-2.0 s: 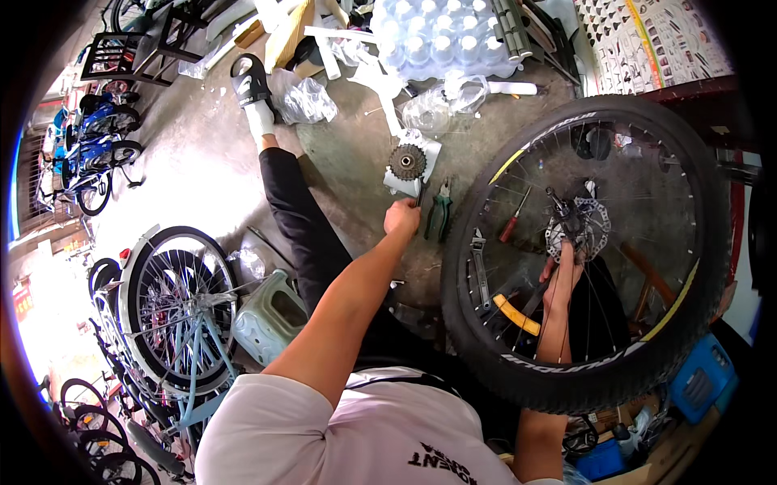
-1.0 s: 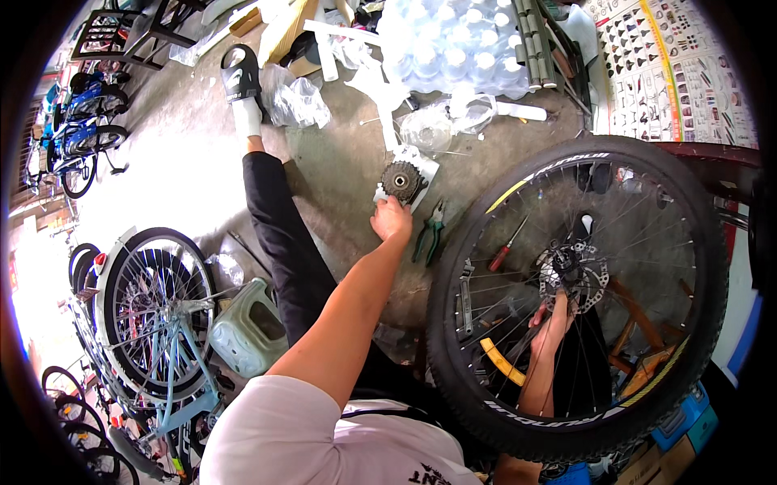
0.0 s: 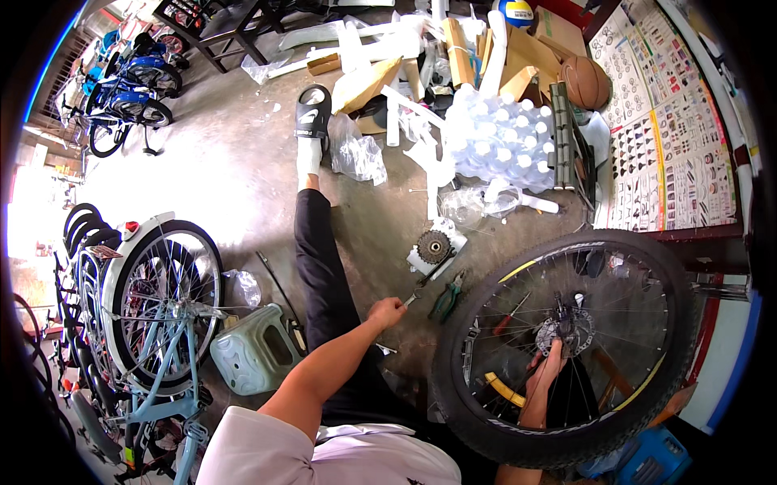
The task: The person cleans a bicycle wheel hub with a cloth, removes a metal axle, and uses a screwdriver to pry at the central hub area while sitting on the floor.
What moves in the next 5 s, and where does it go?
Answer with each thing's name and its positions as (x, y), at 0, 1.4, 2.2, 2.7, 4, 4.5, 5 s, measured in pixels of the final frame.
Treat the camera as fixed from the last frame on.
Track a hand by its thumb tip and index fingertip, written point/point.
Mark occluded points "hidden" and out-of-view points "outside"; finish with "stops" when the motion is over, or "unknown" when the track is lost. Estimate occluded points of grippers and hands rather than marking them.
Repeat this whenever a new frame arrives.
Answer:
bicycle wheel with knobby tire: (566, 342) (564, 352) (563, 343) (562, 346) (583, 317) (582, 308) (584, 346)
metal wrench: (407, 303) (395, 314) stops
crumpled white plastic wrap: (414, 124) (414, 124) (424, 128) (409, 144) (409, 175) stops
left hand: (407, 307)/(401, 308) (401, 142)/(399, 136) (415, 136)/(413, 132) (397, 168)/(400, 157) (414, 224)/(414, 224) (441, 93)/(438, 82) (439, 79)/(438, 70)
right hand: (559, 339)/(555, 339) (561, 365)/(548, 366) (561, 361)/(554, 358) (557, 359)/(548, 359) (568, 311)/(561, 314) (581, 332)/(573, 329) (581, 374)/(577, 371)

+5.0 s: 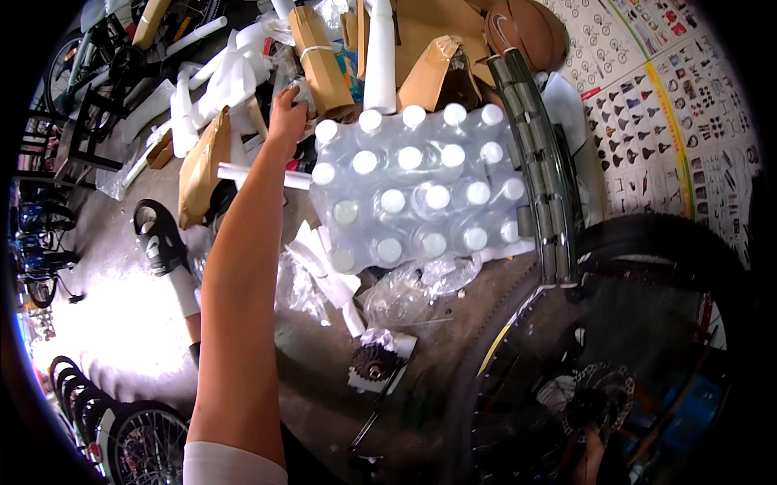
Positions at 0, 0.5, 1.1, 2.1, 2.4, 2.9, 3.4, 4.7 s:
bicycle wheel with knobby tire: (595, 388) (594, 374) (569, 356) (571, 353) (565, 360) (559, 346) (553, 340) (563, 348)
translucent plastic wiping scrap: (293, 82) (243, 323) outside (534, 440) (523, 431) (518, 427) (518, 422) (523, 414)
left hand: (300, 103)/(298, 88) (211, 321)/(215, 296) outside/(431, 471) (523, 422)/(527, 410) (517, 416)/(518, 403) (528, 404)/(508, 394) (506, 430)/(500, 403) (512, 427)/(521, 418)
right hand: (595, 427)/(591, 416) (576, 395)/(570, 391) (545, 371)/(564, 354) (549, 364)/(534, 357) (547, 374)/(529, 366) (541, 361)/(532, 351) (548, 350)/(536, 347) (543, 358)/(529, 352)

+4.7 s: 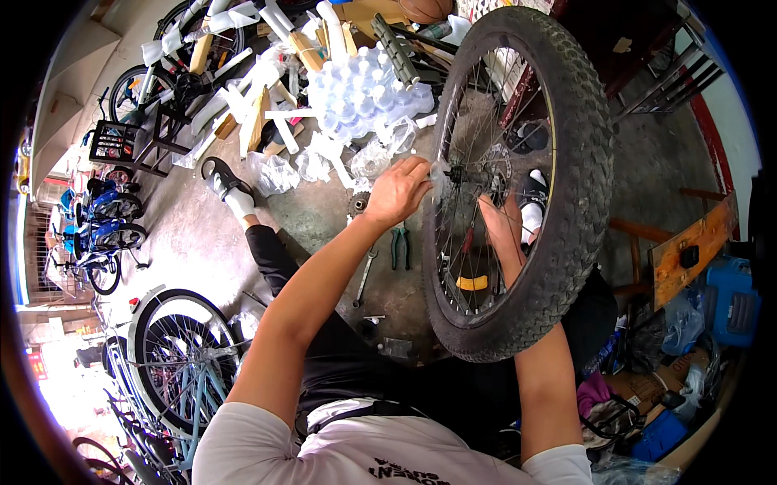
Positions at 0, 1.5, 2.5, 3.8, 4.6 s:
right hand: (494, 190)/(489, 196) (482, 193)/(485, 200) (511, 193)/(489, 205) (512, 196)/(481, 198) (497, 192)/(479, 206)

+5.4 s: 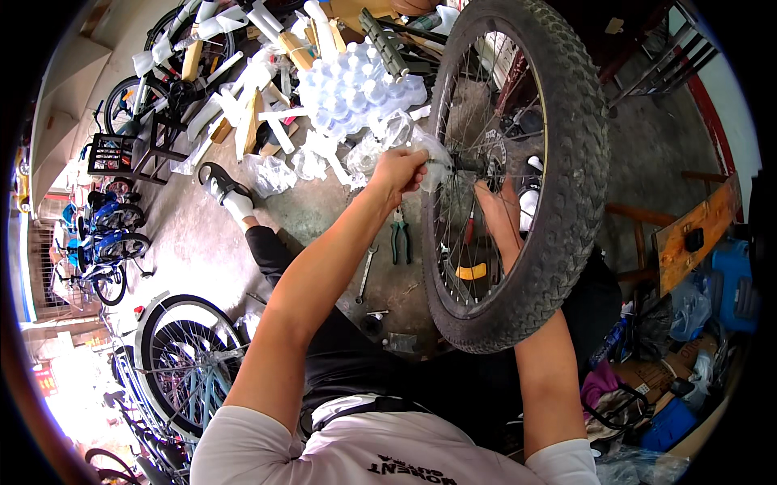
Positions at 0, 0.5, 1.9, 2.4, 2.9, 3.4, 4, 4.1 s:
left hand: (426, 151)/(422, 162) (408, 166)/(418, 155) (426, 164)/(418, 162) (416, 156)/(417, 166) stops
right hand: (491, 179)/(484, 180) (472, 185)/(496, 177) (477, 183)/(482, 186) (475, 180)/(491, 176) (478, 182)/(483, 184) (501, 179)/(484, 184) (479, 186)/(485, 191) (480, 185)/(486, 190)

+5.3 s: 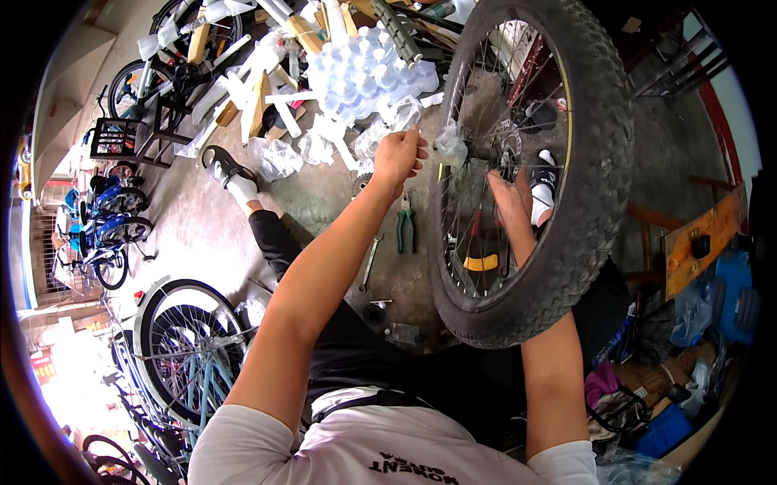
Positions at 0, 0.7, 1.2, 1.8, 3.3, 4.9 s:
left hand: (422, 137)/(424, 143) (431, 146)/(426, 152) (430, 144)/(428, 152) (435, 146)/(429, 147) (425, 160)/(426, 149) (436, 151)/(428, 144)
right hand: (523, 172)/(496, 183) (505, 169)/(492, 183) (494, 170)/(490, 184) (516, 170)/(492, 181) (493, 176)/(495, 168) (504, 174)/(494, 190)

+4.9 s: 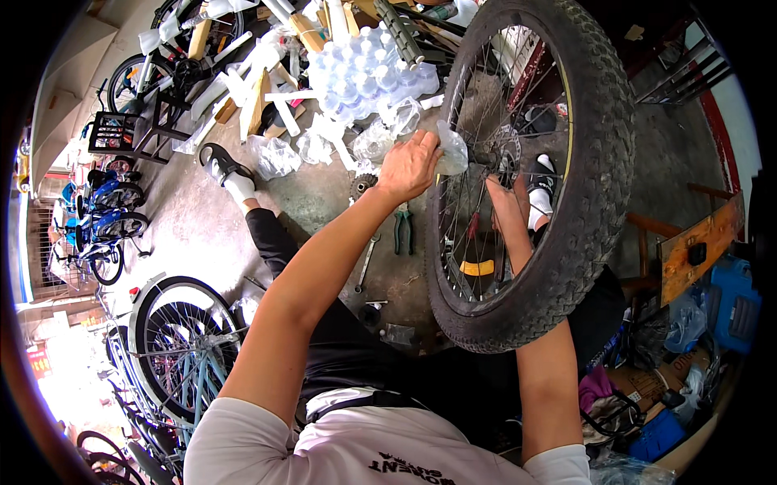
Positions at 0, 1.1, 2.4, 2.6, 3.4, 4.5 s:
bicycle wheel with knobby tire: (527, 165) (533, 162) (526, 165) (522, 164) (525, 165) (511, 164)
translucent plastic wiping scrap: (450, 150) (454, 155) (447, 152) (444, 151) (448, 151) (431, 153)
left hand: (438, 154)/(431, 147) (442, 134)/(430, 150) (436, 164)/(433, 150) (432, 152)/(427, 145) (431, 159)/(430, 148) (414, 134)/(414, 169)
right hand: (505, 178)/(495, 193) (503, 177)/(503, 177) (501, 179)/(494, 181) (515, 177)/(495, 181) (495, 184)/(497, 184) (501, 178)/(482, 186)

